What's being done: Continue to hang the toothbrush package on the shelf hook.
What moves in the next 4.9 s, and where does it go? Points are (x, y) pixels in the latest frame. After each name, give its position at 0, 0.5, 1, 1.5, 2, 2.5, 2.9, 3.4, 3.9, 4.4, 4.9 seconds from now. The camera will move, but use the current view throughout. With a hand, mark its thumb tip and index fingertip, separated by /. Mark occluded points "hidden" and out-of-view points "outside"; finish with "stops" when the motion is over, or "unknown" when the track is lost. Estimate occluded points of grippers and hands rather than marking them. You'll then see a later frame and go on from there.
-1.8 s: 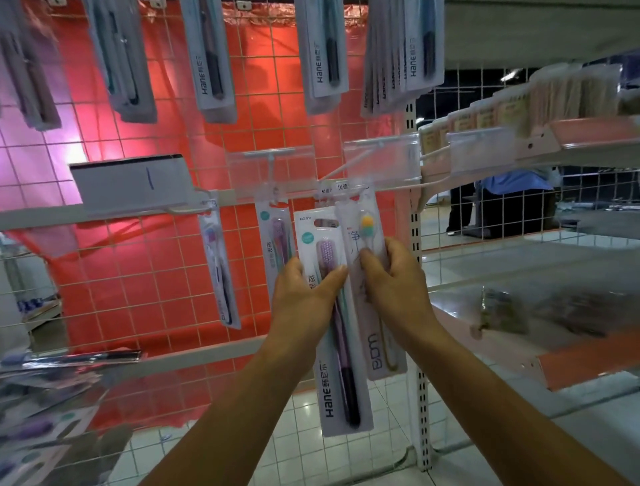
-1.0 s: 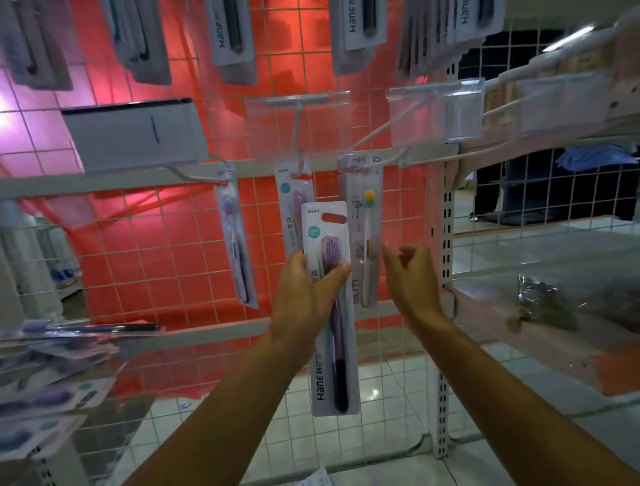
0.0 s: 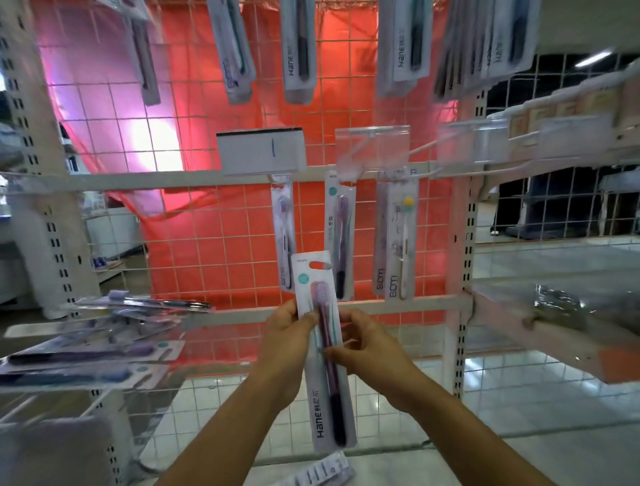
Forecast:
Hane purple toothbrush package: (325, 351) (327, 328) (326, 325) (330, 313) (362, 256) (358, 261) (345, 241) (339, 237) stops
left hand: (315, 311)/(328, 297) (307, 301)/(328, 294) (307, 301)/(326, 293) (314, 296)/(331, 288) (346, 270)/(356, 256) (342, 273)/(350, 260) (318, 288)/(320, 278) (309, 308)/(311, 300) (236, 350)/(241, 338) (84, 382)/(124, 345) (94, 387)/(115, 356)
right hand: (321, 344)/(321, 317) (324, 322)/(322, 306) (326, 315)/(320, 304) (329, 308)/(326, 295) (364, 247)/(361, 244) (357, 248)/(351, 242) (351, 237)/(347, 239) (348, 274)/(359, 271) (296, 341)/(297, 337) (164, 347)/(179, 342) (163, 358)/(169, 348)

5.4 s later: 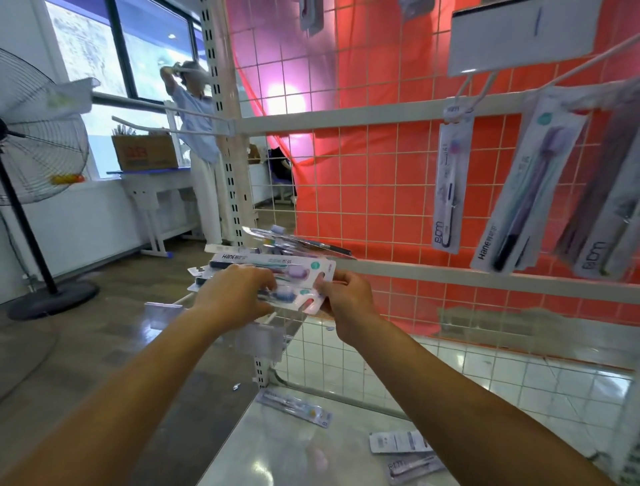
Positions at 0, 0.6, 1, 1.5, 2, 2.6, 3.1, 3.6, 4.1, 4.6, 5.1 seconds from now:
Hane purple toothbrush package: (272, 269) (292, 248) (361, 255) (417, 289) (434, 274) (471, 269) (498, 270) (549, 245) (621, 204) (588, 219) (551, 185)
Hane blue toothbrush package: (268, 293) (297, 278) (366, 287) (439, 330) (477, 286) (489, 287) (463, 275) (493, 287) (560, 248) (529, 264) (499, 245)
left hand: (277, 304)/(278, 284) (314, 293)/(296, 208) (362, 289)/(351, 263) (427, 330)/(441, 291) (459, 288)/(452, 259) (489, 296)/(466, 232) (488, 289)/(490, 255) (508, 278)/(499, 256) (568, 244)/(558, 231) (510, 247)/(529, 239) (486, 243)/(493, 237)
right hand: (314, 285)/(319, 277) (360, 246)/(360, 236) (437, 227)/(434, 213) (490, 221)/(488, 206) (475, 257)/(479, 232) (456, 266)/(489, 232) (488, 253)/(485, 244) (546, 230)/(545, 220) (626, 196)/(627, 181) (597, 200)/(593, 192) (553, 189)/(553, 183)

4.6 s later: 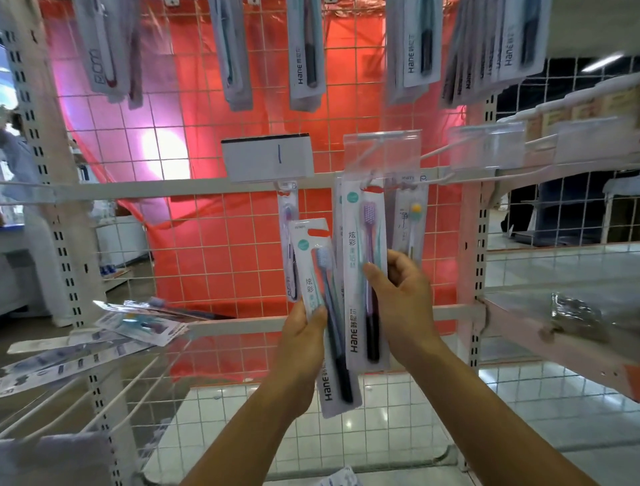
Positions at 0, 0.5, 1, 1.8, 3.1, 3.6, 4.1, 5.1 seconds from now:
Hane purple toothbrush package: (365, 274) (354, 243) (352, 228) stops
Hane blue toothbrush package: (325, 318) (316, 313) (323, 307) (339, 251) outside outside outside outside
left hand: (322, 301)/(335, 292) (314, 296)/(321, 290) (320, 281)/(327, 283) (351, 163)/(368, 129) outside outside outside outside
right hand: (365, 260)/(363, 255) (355, 248)/(352, 244) (351, 278)/(347, 272) (327, 198)/(330, 181) outside outside outside outside

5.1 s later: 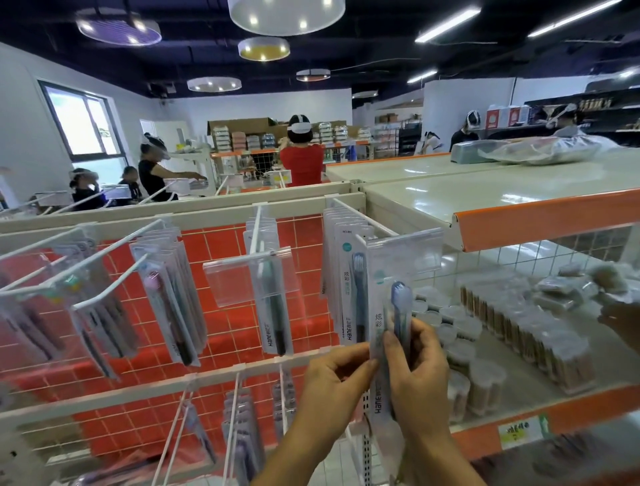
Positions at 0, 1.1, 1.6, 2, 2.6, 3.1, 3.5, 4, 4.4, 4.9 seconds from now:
Hane blue toothbrush package: (393, 336) (358, 294) (366, 299) stops
Hane blue toothbrush package: hidden hidden hidden hidden (85, 485) (85, 485) (85, 485) (87, 483) (98, 484) outside
left hand: (378, 359)/(389, 340) (329, 343)/(330, 327) (271, 396)/(277, 381) (150, 469)/(157, 446) outside outside outside outside outside outside
right hand: (384, 332)/(386, 327) (356, 301)/(375, 284) (280, 392)/(282, 377) (160, 469)/(165, 444) outside outside outside outside/(95, 452) outside/(79, 479) outside

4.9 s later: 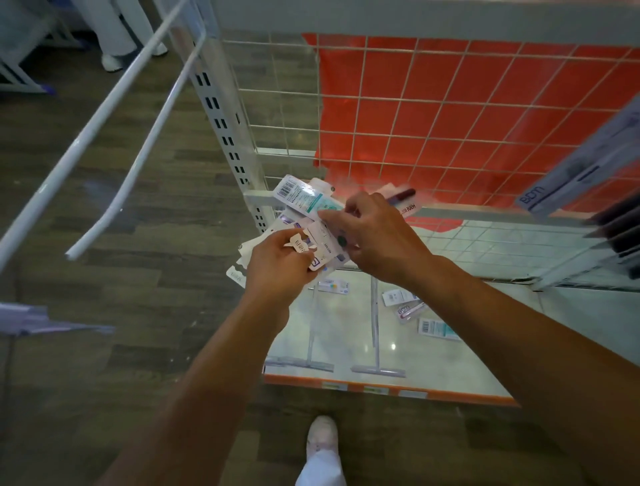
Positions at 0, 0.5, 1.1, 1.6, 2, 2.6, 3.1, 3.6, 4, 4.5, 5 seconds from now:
Hane blue toothbrush package: (362, 222) (414, 287) outside hidden hidden hidden hidden hidden hidden hidden hidden
BOM yellow-head toothbrush package: (303, 243) (358, 286) outside hidden hidden hidden hidden hidden hidden hidden hidden
left hand: (311, 251)/(312, 233) (356, 277)/(375, 264) unknown
right hand: (333, 245)/(318, 207) (388, 316)/(364, 247) outside unknown

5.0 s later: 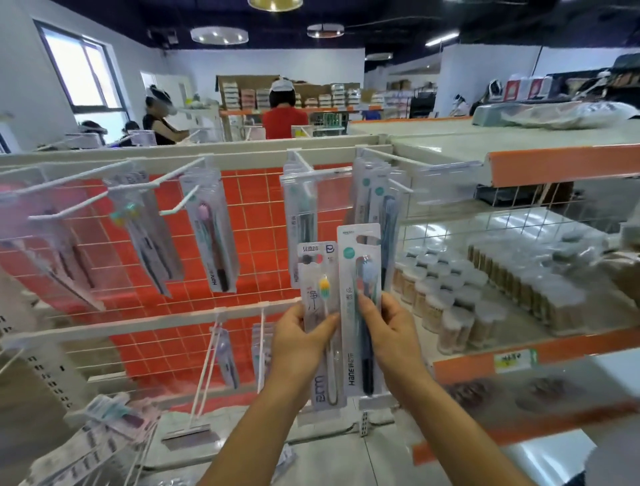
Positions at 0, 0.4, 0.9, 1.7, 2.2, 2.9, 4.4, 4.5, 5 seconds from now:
Hane blue toothbrush package: (361, 311) (416, 282) (401, 263) (380, 235) (392, 245) stops
BOM yellow-head toothbrush package: (323, 326) (354, 306) (351, 306) (327, 310) (315, 324) (220, 362) outside outside outside
left hand: (338, 311)/(334, 300) (369, 292)/(362, 281) (365, 290)/(359, 280) (335, 295)/(337, 290) (309, 307)/(322, 307) (216, 340)/(223, 331) outside outside outside
right hand: (357, 294)/(347, 297) (418, 261)/(405, 271) (403, 242)/(397, 255) (388, 260)/(395, 270) (328, 313)/(318, 312) (228, 348)/(221, 354) outside outside (211, 482)/outside

